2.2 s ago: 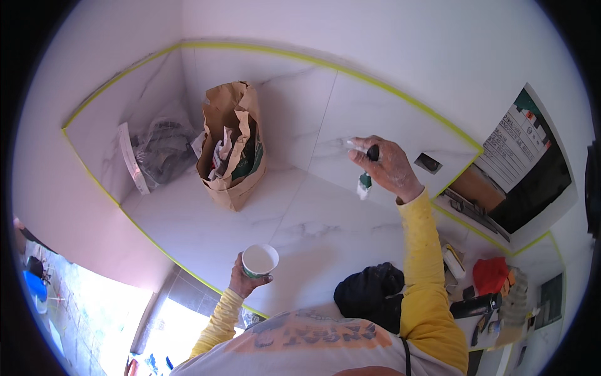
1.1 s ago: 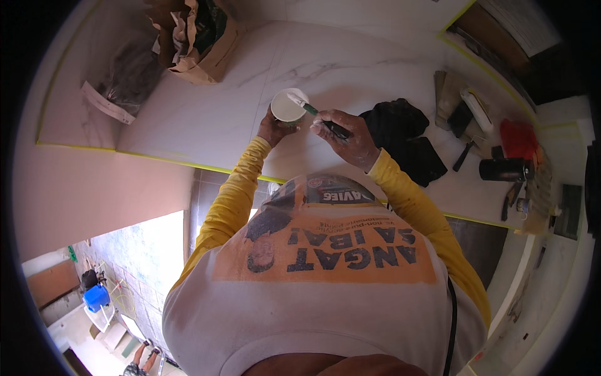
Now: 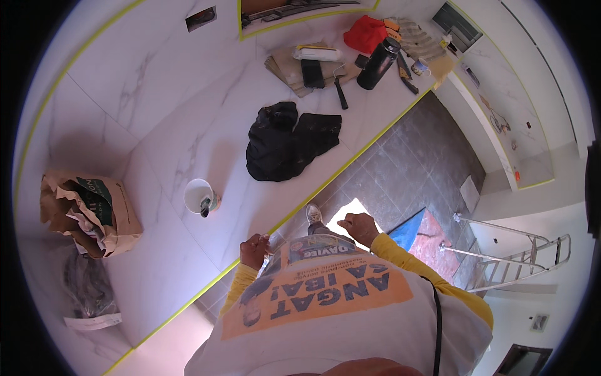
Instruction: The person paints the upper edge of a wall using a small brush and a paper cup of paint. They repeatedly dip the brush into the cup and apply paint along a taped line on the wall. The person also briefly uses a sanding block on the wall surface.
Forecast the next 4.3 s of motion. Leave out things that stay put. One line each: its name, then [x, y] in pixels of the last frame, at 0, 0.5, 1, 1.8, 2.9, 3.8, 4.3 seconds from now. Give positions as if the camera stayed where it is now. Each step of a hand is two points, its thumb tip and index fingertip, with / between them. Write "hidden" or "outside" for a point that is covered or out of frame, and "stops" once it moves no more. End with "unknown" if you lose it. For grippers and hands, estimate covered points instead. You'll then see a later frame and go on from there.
dark sandpaper piece: [362, 61] [362, 61] [362, 61] [356, 64] [418, 108] [382, 161] [337, 191]
left hand: [265, 236]/[266, 237] [331, 199]/[327, 190] [393, 122]/[388, 111] [373, 67]/[364, 52] [416, 98]/[410, 101] [393, 177]/[386, 176] [335, 191]/[328, 183]
right hand: [340, 222]/[347, 226] [382, 182]/[378, 176] [425, 180]/[424, 178] [437, 205]/[436, 206] [422, 114]/[419, 96] [377, 136]/[379, 149] [341, 181]/[325, 179]

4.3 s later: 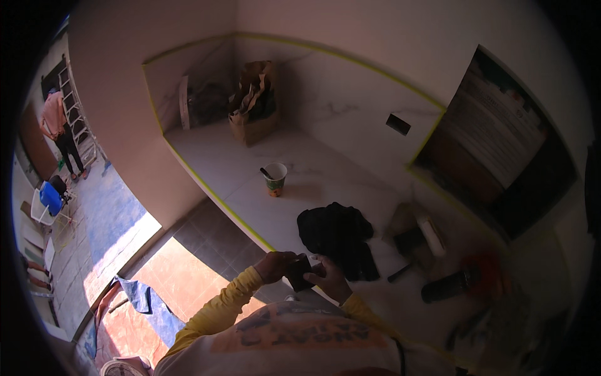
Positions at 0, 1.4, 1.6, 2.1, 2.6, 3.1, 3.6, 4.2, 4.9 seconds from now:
dark sandpaper piece: [300, 273] [366, 61] [358, 59] [349, 46] [323, 44] [309, 41] [283, 33] [250, 32] [246, 32]
left hand: [297, 264]/[303, 258] [230, 166]/[222, 157] [230, 166]/[222, 157] [230, 165]/[223, 157] [233, 166]/[224, 158] [212, 148]/[213, 140] [208, 145]/[210, 138] unknown
right hand: [308, 272]/[309, 264] [362, 57]/[365, 51] [353, 50]/[357, 45] [343, 43]/[349, 39] [314, 38]/[318, 36] [301, 38]/[306, 35] [275, 29]/[278, 27] [246, 27]/[246, 26] [243, 31]/[244, 31]

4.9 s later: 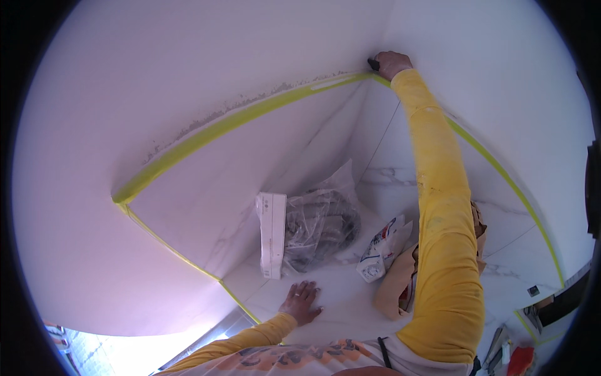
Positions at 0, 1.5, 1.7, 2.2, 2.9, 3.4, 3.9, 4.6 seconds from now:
small green-handled paintbrush: outside outside outside outside outside outside outside [464, 373]
dark sandpaper piece: [374, 64] [183, 127] [182, 117] [274, 116] [513, 311] [415, 375] stops
right hand: [385, 68]/[381, 65] [137, 171]/[131, 153] [134, 164]/[127, 150] [255, 159]/[253, 122] [518, 338]/[529, 316] [486, 368]/[489, 359] outside/[445, 371] [466, 372]/[467, 369]

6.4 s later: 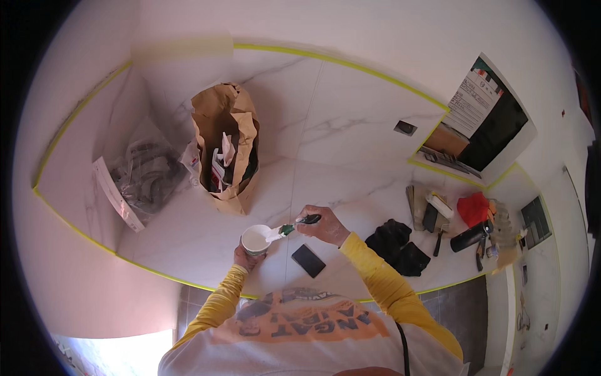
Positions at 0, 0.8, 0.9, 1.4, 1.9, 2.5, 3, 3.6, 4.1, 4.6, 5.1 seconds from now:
paper cup of white paint: [255, 241] [256, 241] [257, 240] [258, 240] [258, 241] [268, 236] [269, 221] [258, 222] [258, 222] [256, 224] [253, 223]
small green-handled paintbrush: [290, 227] [273, 230] [286, 228] [296, 228] [295, 247] [305, 235] [322, 231] [378, 84] [405, 80] [341, 57] [435, 93]
left hand: [263, 250]/[254, 236] [269, 253]/[256, 235] [270, 251]/[255, 233] [268, 251]/[254, 233] [259, 242]/[255, 230] [271, 248]/[260, 228] [274, 232]/[266, 217] [267, 234]/[253, 221] [268, 240]/[249, 225] [262, 240]/[250, 229] [260, 241]/[245, 228]
right hand: [291, 228]/[296, 223] [289, 218]/[292, 219] [296, 211]/[299, 213] [317, 218]/[317, 219] [317, 252]/[312, 242] [329, 234]/[328, 231] [341, 228]/[334, 229] [385, 101]/[381, 94] [401, 85]/[403, 81] [342, 63]/[341, 58] [428, 89]/[431, 89]

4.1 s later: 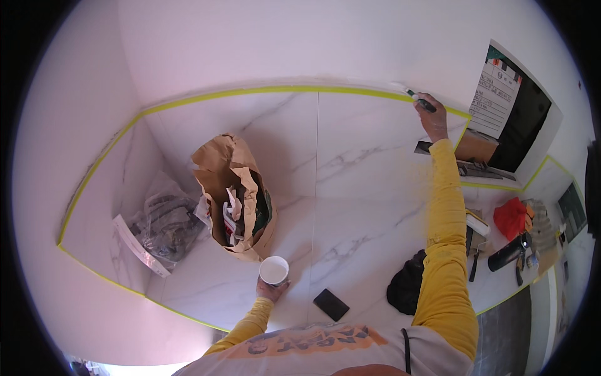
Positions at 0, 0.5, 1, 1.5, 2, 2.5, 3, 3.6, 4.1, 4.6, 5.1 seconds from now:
paper cup of white paint: [274, 272] [272, 272] [268, 270] [266, 271] [263, 269] [264, 269] [262, 268] [266, 270] stops
small green-handled paintbrush: [414, 96] [332, 86] [449, 103] [433, 99] [455, 104] [456, 98] [460, 99] [485, 94] [467, 83] [425, 79] [453, 80]
right hand: [412, 102]/[413, 95] [338, 91]/[336, 85] [443, 98]/[447, 98] [430, 96]/[434, 94] [451, 99]/[456, 100] [452, 92]/[460, 97] [454, 94]/[459, 97] [479, 87]/[481, 94] [457, 84]/[463, 83] [425, 75]/[428, 79] [445, 76]/[451, 82]

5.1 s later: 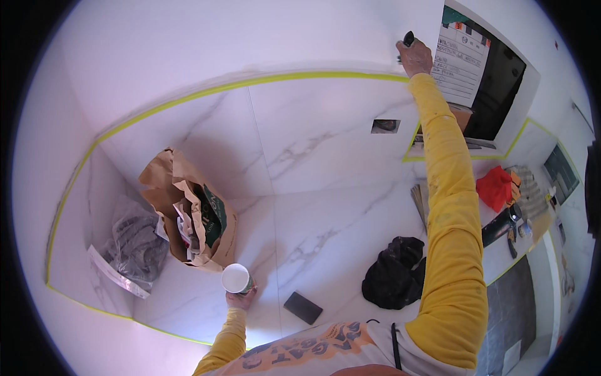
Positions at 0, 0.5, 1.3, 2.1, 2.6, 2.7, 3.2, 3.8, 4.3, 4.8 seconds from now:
paper cup of white paint: [238, 279] [237, 279] [237, 279] [237, 278] [236, 279] [237, 279] [236, 280] [231, 277] [245, 276] [254, 274]
small green-handled paintbrush: [405, 47] [433, 71] [419, 68] [406, 65] [360, 58] [388, 55] [441, 67] [324, 54] [260, 223] [241, 273]
right hand: [394, 43]/[403, 49] [424, 63]/[426, 64] [412, 65]/[414, 62] [404, 63]/[406, 61] [362, 51]/[359, 57] [378, 45]/[377, 54] [434, 55]/[436, 62] [322, 57]/[327, 56] [258, 216]/[263, 223] [238, 273]/[243, 264]

